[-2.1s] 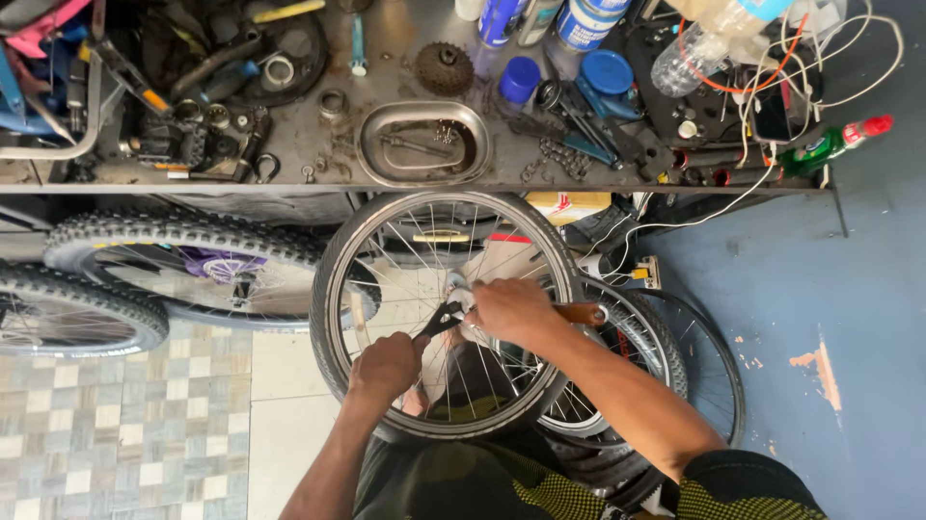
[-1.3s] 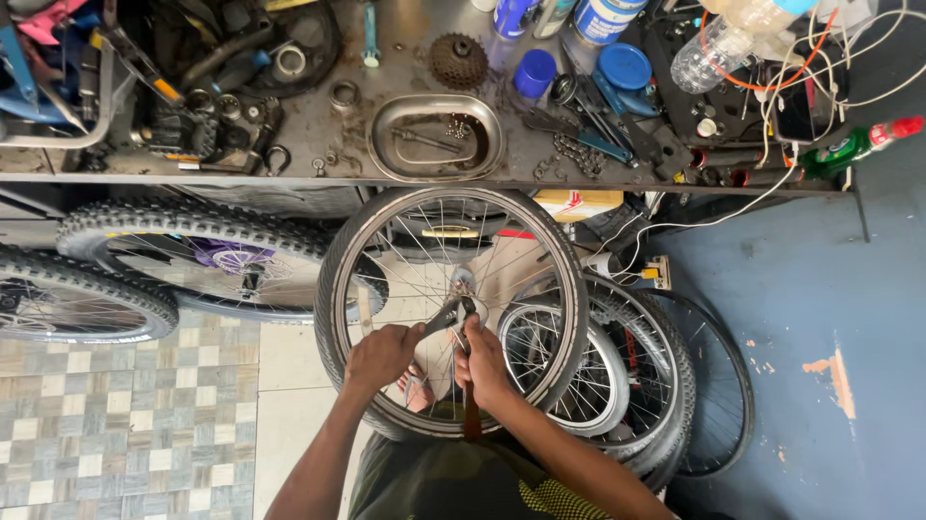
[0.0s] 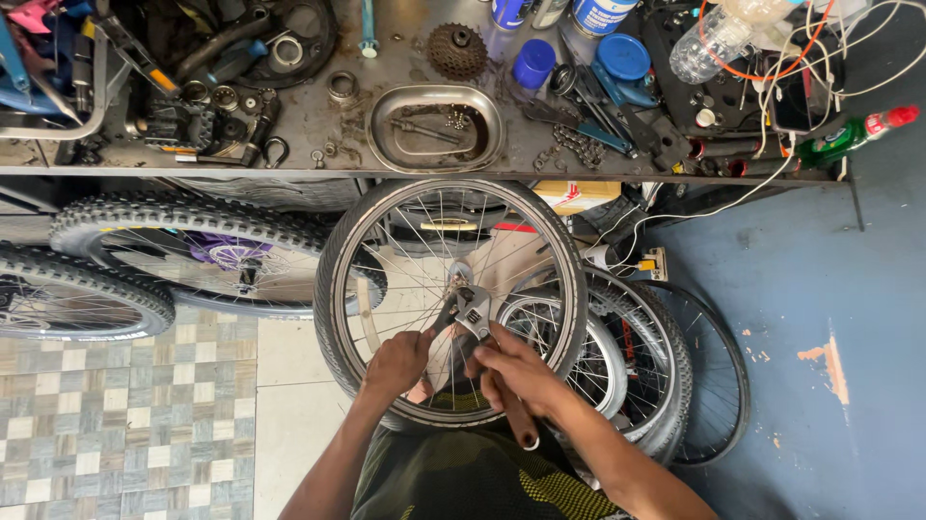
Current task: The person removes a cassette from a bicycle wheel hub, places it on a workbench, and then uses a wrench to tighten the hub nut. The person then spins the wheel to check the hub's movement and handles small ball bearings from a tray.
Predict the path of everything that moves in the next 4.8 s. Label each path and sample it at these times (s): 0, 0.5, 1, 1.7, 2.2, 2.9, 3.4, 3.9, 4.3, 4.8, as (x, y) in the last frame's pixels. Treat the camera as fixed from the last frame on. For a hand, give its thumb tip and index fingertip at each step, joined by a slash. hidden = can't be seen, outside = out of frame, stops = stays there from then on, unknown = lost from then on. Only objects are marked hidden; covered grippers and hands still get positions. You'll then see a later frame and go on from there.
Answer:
adjustable wrench with brown handle: (496, 368) (493, 368) (534, 294) (463, 259) (447, 259) (435, 284) (413, 261) (409, 264) (459, 245) (477, 249)
flat black cone wrench with blue handle: (425, 337) (426, 336) (419, 330) (412, 331) (409, 331) (411, 332) stops
left hand: (429, 330)/(421, 356) (425, 331)/(426, 358) (419, 324)/(404, 332) (416, 327)/(401, 336) (415, 329)/(399, 339) (416, 331)/(402, 343) (411, 333)/(396, 347) (414, 334)/(400, 346) stops
right hand: (486, 354)/(485, 330) (482, 348)/(468, 342) (527, 313)/(533, 304) (463, 206)/(469, 202) (454, 231)/(455, 219) (415, 262)/(411, 256) (354, 227)/(352, 196) (368, 247)/(376, 224) (434, 208)/(447, 218) (506, 171)/(480, 200)

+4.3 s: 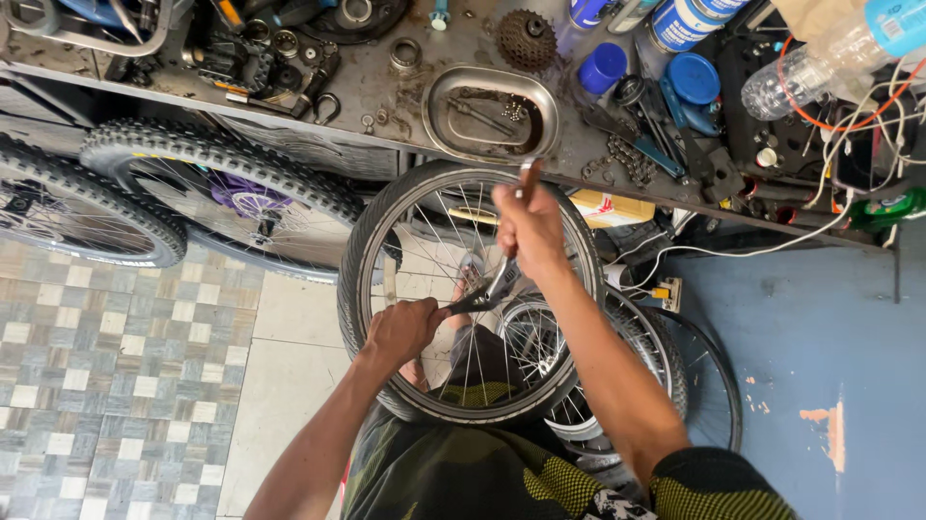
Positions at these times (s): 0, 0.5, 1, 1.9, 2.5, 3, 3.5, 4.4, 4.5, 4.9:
adjustable wrench with brown handle: (515, 231) (529, 240) (568, 309) (542, 353) (523, 336) (513, 367) (527, 348) (658, 278) (701, 198) (714, 134)
flat black cone wrench with blue handle: (441, 312) (440, 315) (444, 310) (445, 311) (446, 310) (448, 315) (436, 312) (471, 304) (467, 303) (461, 306)
left hand: (446, 311)/(430, 319) (447, 315)/(432, 319) (447, 314)/(433, 318) (450, 313)/(434, 321) (449, 313)/(432, 317) (451, 313)/(434, 314) (486, 295)/(472, 300) (490, 310)/(458, 286) (479, 315)/(460, 288) (475, 314)/(464, 294)
right hand: (499, 190)/(507, 202) (575, 167)/(541, 191) (622, 306)/(617, 319) (510, 318)/(506, 323) (496, 321)/(513, 312) (501, 320)/(493, 335) (513, 281)/(497, 303) (622, 234)/(646, 195) (675, 172)/(709, 122) (707, 123)/(734, 81)

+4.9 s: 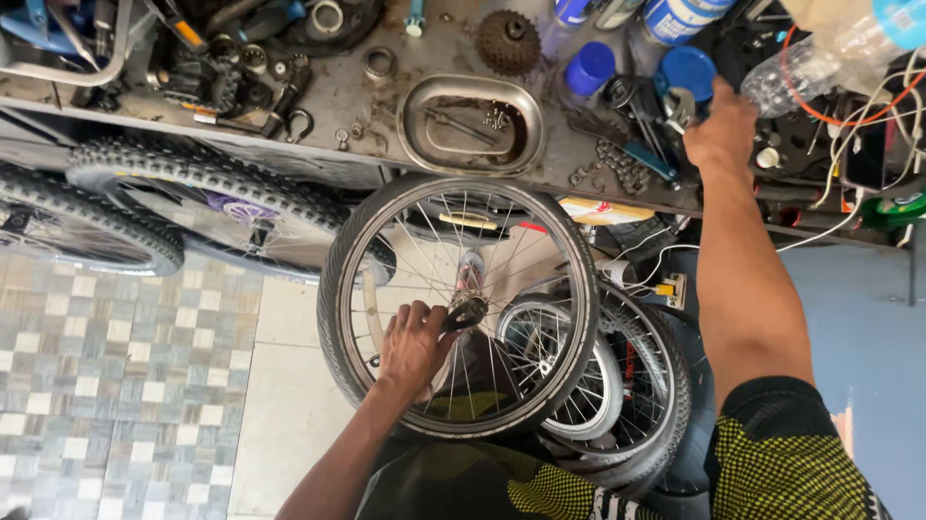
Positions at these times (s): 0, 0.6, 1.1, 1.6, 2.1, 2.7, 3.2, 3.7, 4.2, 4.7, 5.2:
adjustable wrench with brown handle: (697, 137) (682, 167) stops
flat black cone wrench with blue handle: (438, 329) (435, 331) (425, 337) (417, 319) stops
left hand: (453, 337)/(440, 317) (449, 340)/(433, 324) (449, 338)/(438, 316) (442, 330)/(435, 305) stops
right hand: (695, 119)/(722, 73) (457, 305)/(485, 303) (454, 296)/(482, 308) (469, 326)/(474, 293) (472, 320)/(470, 298) (452, 332)/(454, 294) (445, 335)/(446, 287) (465, 323)/(448, 291) (467, 334)/(450, 279) (461, 313)/(469, 291) (468, 314)/(477, 292)

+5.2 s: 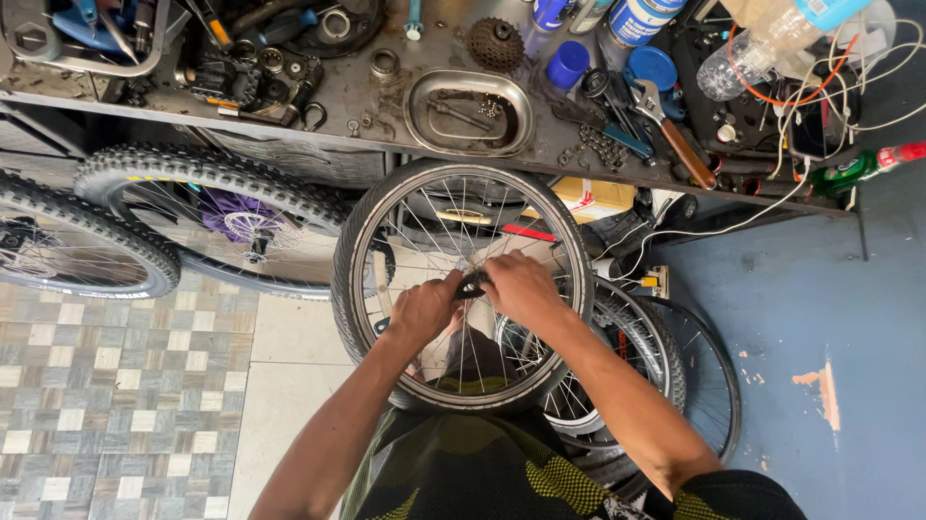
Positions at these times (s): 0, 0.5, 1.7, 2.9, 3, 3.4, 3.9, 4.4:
right hand: (485, 291)/(492, 271) (485, 294)/(487, 276) (477, 303)/(470, 259) (477, 310)/(474, 251) (479, 308)/(477, 247) (475, 306)/(477, 246) (475, 306)/(475, 247) (479, 305)/(473, 254)

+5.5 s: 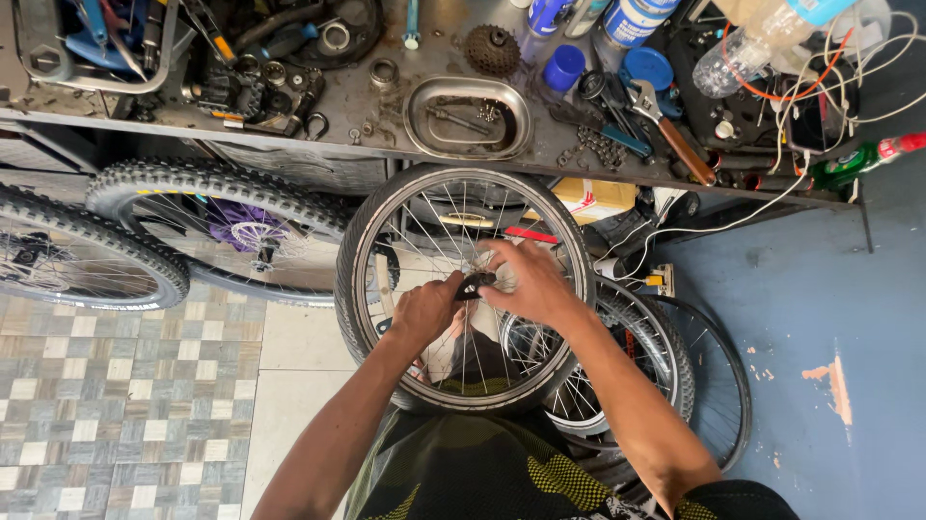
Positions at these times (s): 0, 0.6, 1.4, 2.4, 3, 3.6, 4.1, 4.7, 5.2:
right hand: (485, 300)/(478, 249) (476, 281)/(504, 278) (480, 289)/(492, 270) (474, 286)/(503, 272) (479, 287)/(494, 273) (489, 290)/(488, 271) (477, 284)/(494, 271) (473, 286)/(506, 276) (494, 289)/(485, 265)

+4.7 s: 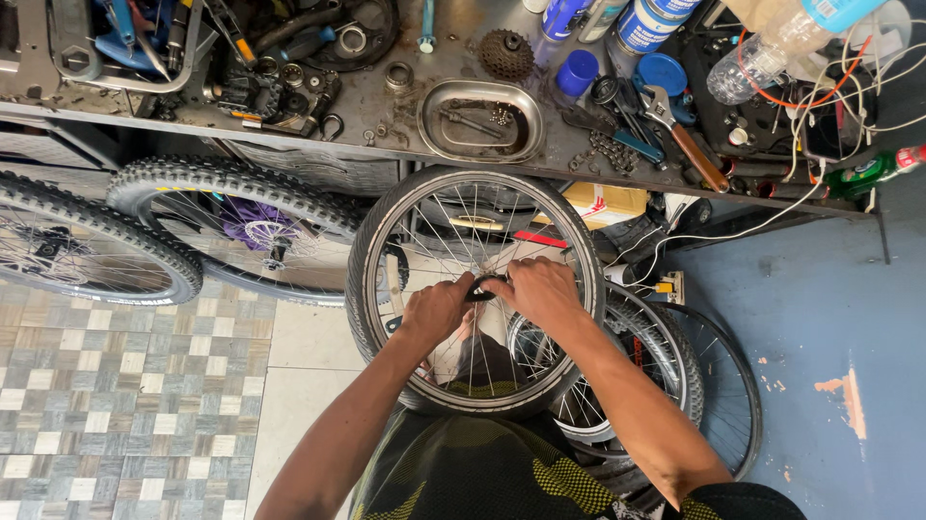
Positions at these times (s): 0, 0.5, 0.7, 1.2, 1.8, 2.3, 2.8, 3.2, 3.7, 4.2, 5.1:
flat black cone wrench with blue handle: (449, 303) (448, 304) (449, 303) (450, 305) (451, 304) (449, 307) (446, 307) (420, 321) (462, 263) (675, 144) (702, 133)
small dark axle locknut: hidden (489, 286) (492, 284) (490, 287) (511, 147) (495, 130) (495, 130) hidden hidden hidden hidden
dark hub cone nut: hidden hidden hidden hidden (490, 287) (491, 278) (512, 254) (508, 145) hidden hidden hidden
left hand: (470, 306)/(463, 288) (470, 307)/(465, 287) (472, 307)/(465, 285) (472, 308)/(466, 287) (471, 310)/(467, 285) (471, 308)/(458, 290) (457, 315)/(442, 301) (439, 320)/(420, 305) (460, 258)/(452, 244) (502, 246)/(494, 227) (413, 271)/(400, 263)
right hand: (487, 289)/(519, 280) (508, 293)/(499, 269) (485, 290)/(515, 266) (505, 292)/(501, 271) (500, 157)/(507, 139) (496, 297)/(496, 263) (506, 264)/(511, 250) (492, 151)/(502, 138) (492, 237)/(492, 229) (675, 147)/(685, 139) (698, 151)/(719, 140)

